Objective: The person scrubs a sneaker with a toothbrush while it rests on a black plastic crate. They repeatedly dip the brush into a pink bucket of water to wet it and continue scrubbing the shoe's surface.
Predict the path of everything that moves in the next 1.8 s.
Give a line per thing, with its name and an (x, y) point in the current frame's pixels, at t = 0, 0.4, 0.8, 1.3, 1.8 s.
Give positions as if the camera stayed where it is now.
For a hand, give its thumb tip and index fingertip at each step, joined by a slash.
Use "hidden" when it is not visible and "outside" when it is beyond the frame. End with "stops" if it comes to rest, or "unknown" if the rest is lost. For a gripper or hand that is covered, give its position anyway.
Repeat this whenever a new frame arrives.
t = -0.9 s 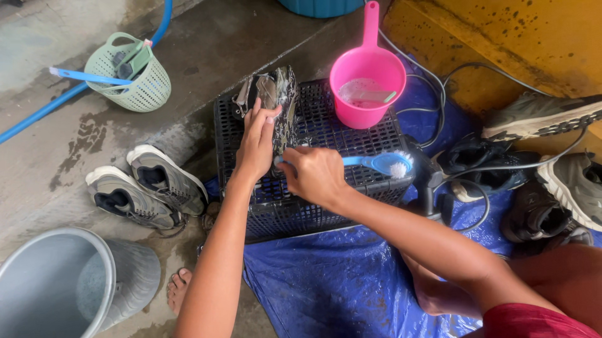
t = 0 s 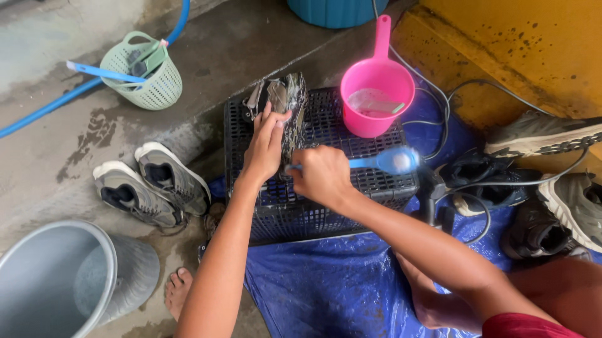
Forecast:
blue scrub brush with white bristles: (362, 163) (361, 169) (420, 78) (428, 83) (357, 150)
right hand: (295, 172)/(299, 166) (296, 171)/(299, 167) (365, 111)/(367, 104) (360, 83)/(367, 76) (291, 166)/(290, 161)

